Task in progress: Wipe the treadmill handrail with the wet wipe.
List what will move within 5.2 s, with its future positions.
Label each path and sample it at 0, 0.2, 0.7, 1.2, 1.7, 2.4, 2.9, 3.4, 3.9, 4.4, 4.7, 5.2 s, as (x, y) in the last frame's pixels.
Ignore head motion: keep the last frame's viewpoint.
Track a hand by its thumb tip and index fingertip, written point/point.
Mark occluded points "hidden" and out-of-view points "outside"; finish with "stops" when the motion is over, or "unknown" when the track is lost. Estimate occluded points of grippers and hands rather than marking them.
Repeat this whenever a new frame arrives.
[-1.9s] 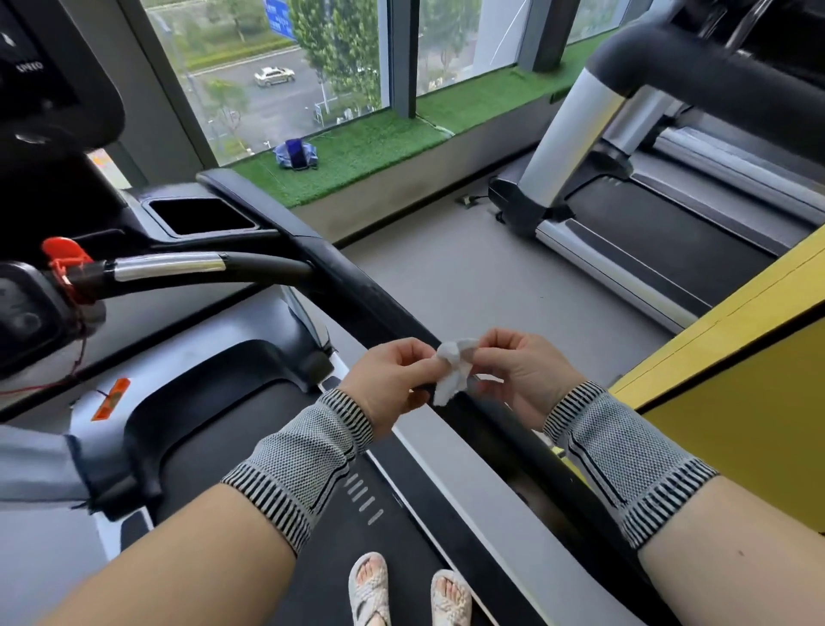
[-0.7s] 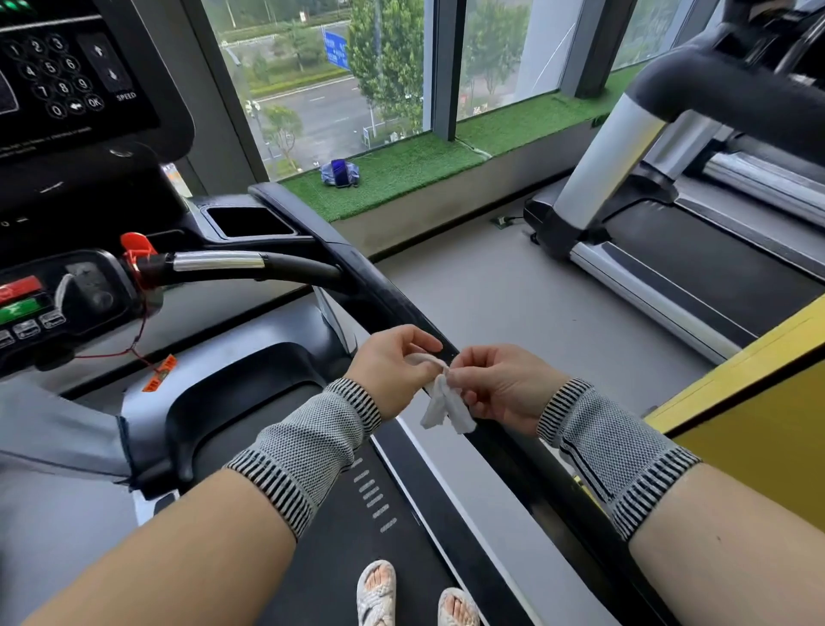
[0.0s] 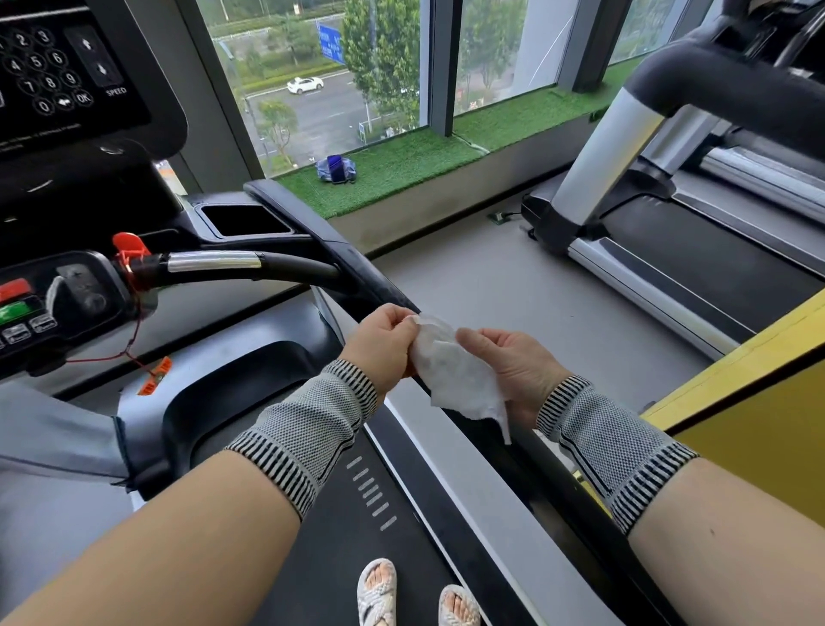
white wet wipe: (456, 374) (441, 350) (440, 350) (415, 364) (424, 360) (420, 343) (433, 343) (434, 358) (436, 346) (423, 340) (424, 333) (434, 323)
left hand: (414, 317)/(424, 324) (423, 312)/(422, 330) (423, 308)/(413, 318) (405, 312)/(414, 325) (407, 315)/(425, 328) (411, 318)/(427, 321) (397, 307)/(412, 305) (373, 327)/(399, 342) (383, 312)/(377, 289) (372, 305)/(370, 301) (350, 307)/(405, 363) (410, 332)/(408, 335)
right hand: (454, 336)/(457, 354) (465, 329)/(474, 336) (460, 334)/(459, 351) (475, 329)/(470, 331) (459, 327)/(456, 332) (462, 314)/(447, 320) (461, 310)/(463, 307) (484, 330)/(467, 350) (474, 317)/(476, 302) (464, 311)/(463, 288) (434, 305)/(418, 294) (479, 329)/(479, 348)

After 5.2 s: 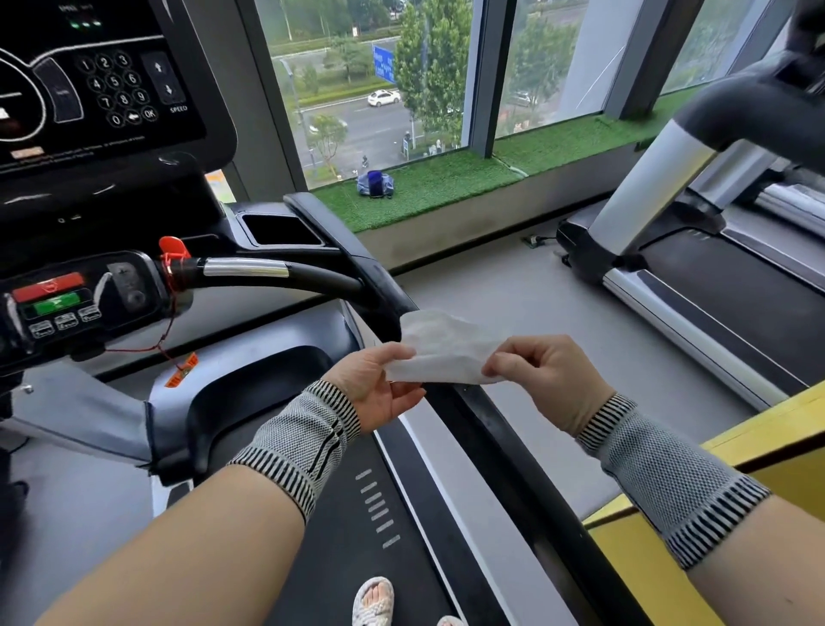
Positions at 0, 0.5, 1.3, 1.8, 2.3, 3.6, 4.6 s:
white wet wipe: (445, 348) (448, 349) (460, 351) (447, 347) (400, 288) (398, 299) (450, 365)
left hand: (421, 354)/(419, 357) (423, 333)/(414, 332) (397, 327)/(462, 383) (429, 339)/(430, 334) (371, 263)/(364, 276) (379, 296)/(377, 291) (435, 365)/(429, 364)
right hand: (487, 360)/(486, 379) (482, 344)/(483, 322) (478, 329)/(484, 325) (481, 340)/(481, 317) (421, 267)/(416, 275) (403, 281)/(418, 294) (455, 344)/(468, 361)

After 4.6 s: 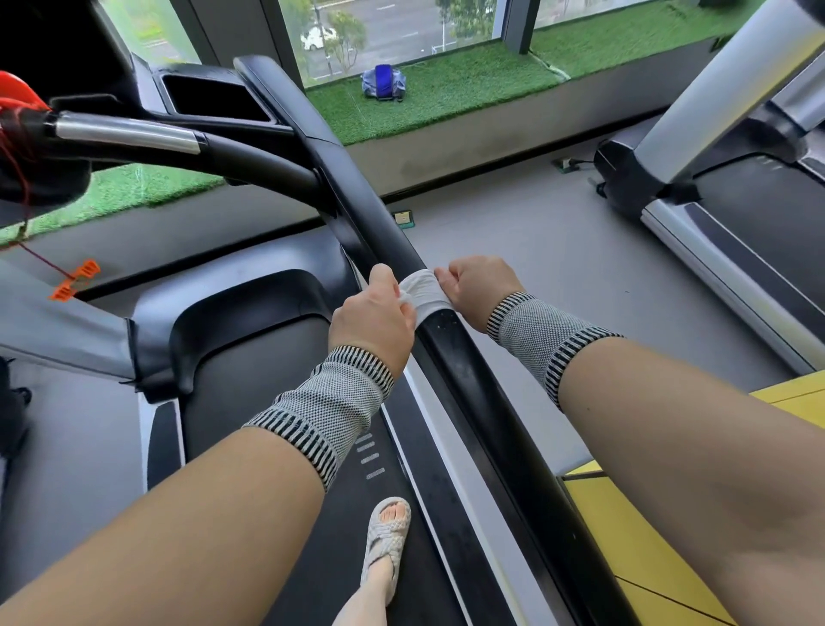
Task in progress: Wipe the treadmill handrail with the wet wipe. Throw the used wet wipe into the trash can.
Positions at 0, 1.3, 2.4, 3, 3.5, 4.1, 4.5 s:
white wet wipe: (424, 293) (458, 337) (491, 432) (517, 431) (556, 507) outside outside
left hand: (400, 290)/(392, 289) (447, 380)/(439, 384) (530, 545)/(511, 557) (541, 548)/(524, 570) outside outside outside
right hand: (436, 265)/(452, 289) (485, 334)/(510, 367) (578, 492)/(605, 533) (583, 487)/(613, 533) (657, 614)/outside outside outside

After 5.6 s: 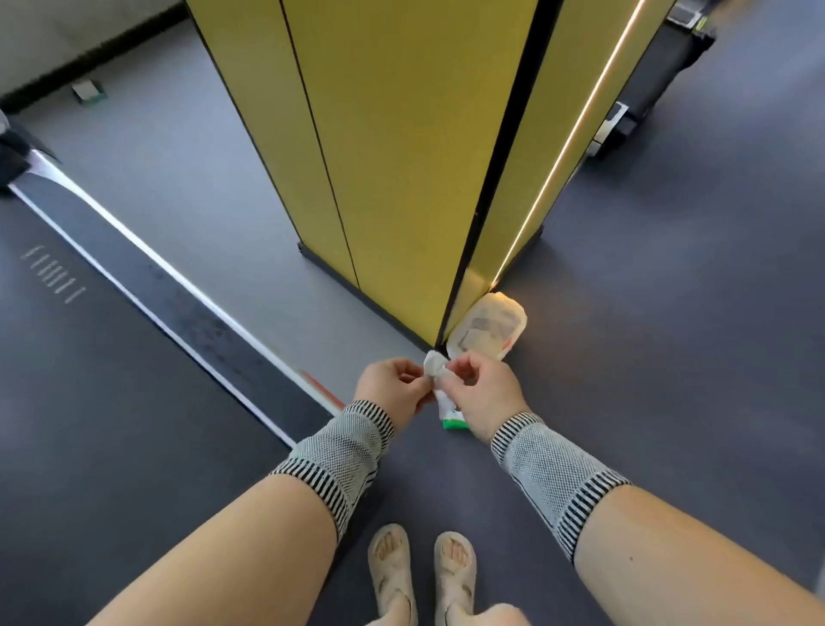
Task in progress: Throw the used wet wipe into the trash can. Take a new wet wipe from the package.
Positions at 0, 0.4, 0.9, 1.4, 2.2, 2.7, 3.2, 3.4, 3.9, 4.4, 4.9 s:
white wet wipe: (437, 368) (499, 361) (479, 333) stops
white wet wipe: hidden hidden hidden hidden hidden hidden (481, 406) (482, 404) (486, 403) (490, 401) (506, 414)
green and white wet wipe package: (452, 416) (452, 416) (452, 416) (472, 409) (475, 410) (478, 410) stops
left hand: (432, 377)/(430, 383) (472, 364)/(478, 356) (492, 373)/(493, 359) (471, 406)/(472, 394) (467, 406)/(468, 395) (470, 413)/(471, 392) (473, 413)/(471, 393) (472, 414)/(470, 394) (471, 413)/(468, 395) (472, 413)/(476, 397) (468, 417)/(475, 399)
right hand: (440, 370)/(444, 373) (511, 361)/(511, 356) (515, 365)/(507, 355) (482, 411)/(479, 401) (477, 402)/(479, 404) (472, 406)/(472, 401) (483, 402)/(486, 405) (484, 400)/(488, 402) (486, 392)/(490, 396) (489, 388)/(492, 390) (496, 411)/(500, 396)

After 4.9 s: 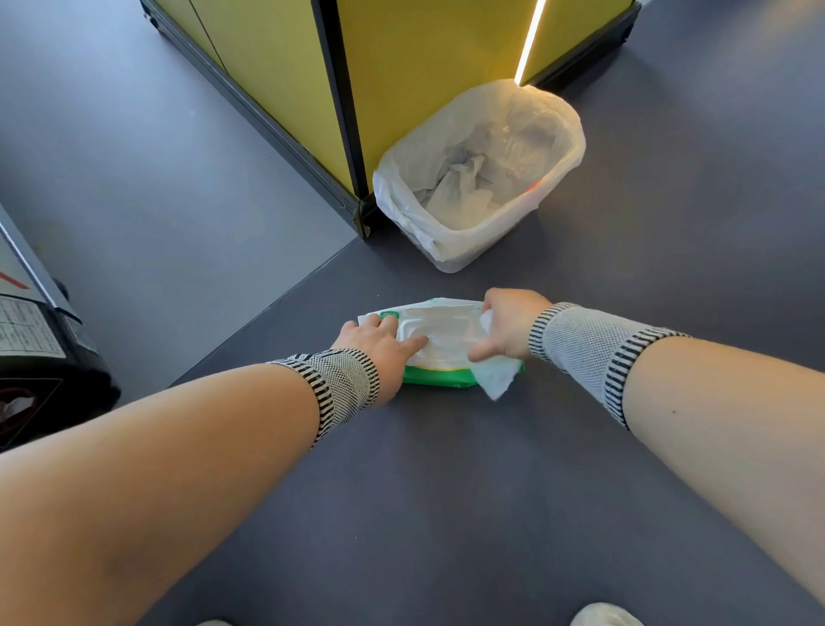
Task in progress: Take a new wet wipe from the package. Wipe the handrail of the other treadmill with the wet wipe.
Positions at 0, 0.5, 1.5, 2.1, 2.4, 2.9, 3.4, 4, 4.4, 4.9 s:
white wet wipe: (495, 365) (485, 333) (423, 135) hidden hidden hidden hidden hidden hidden hidden
green and white wet wipe package: (445, 346) (443, 347) (426, 317) (426, 317) (426, 317) hidden hidden hidden hidden hidden
left hand: (401, 364)/(426, 325) (399, 335)/(422, 304) (414, 106)/(413, 146) unknown
right hand: (469, 353)/(487, 323) (477, 296)/(476, 301) (400, 24)/(381, 61) unknown

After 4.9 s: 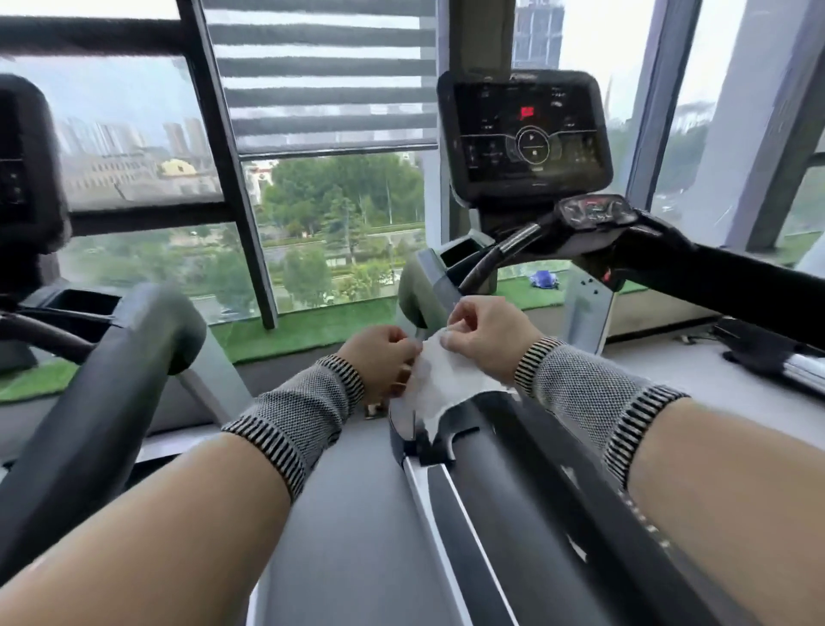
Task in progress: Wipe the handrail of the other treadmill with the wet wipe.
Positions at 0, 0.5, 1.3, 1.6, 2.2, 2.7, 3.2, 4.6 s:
white wet wipe: (442, 379) (458, 300) (496, 243) (500, 241) (533, 220) (551, 222) (505, 240) (530, 231)
left hand: (419, 343)/(418, 358) (442, 269)/(439, 275) (474, 238)/(485, 237) (491, 234)/(503, 231) (521, 231)/(529, 230) (521, 230)/(529, 229) (510, 226)/(515, 236) (510, 219)/(517, 234)
right hand: (441, 334)/(449, 334) (446, 276)/(444, 278) (502, 239)/(500, 248) (505, 234)/(505, 246) (540, 215)/(536, 219) (553, 228)/(547, 223) (511, 240)/(508, 242) (536, 230)/(530, 227)

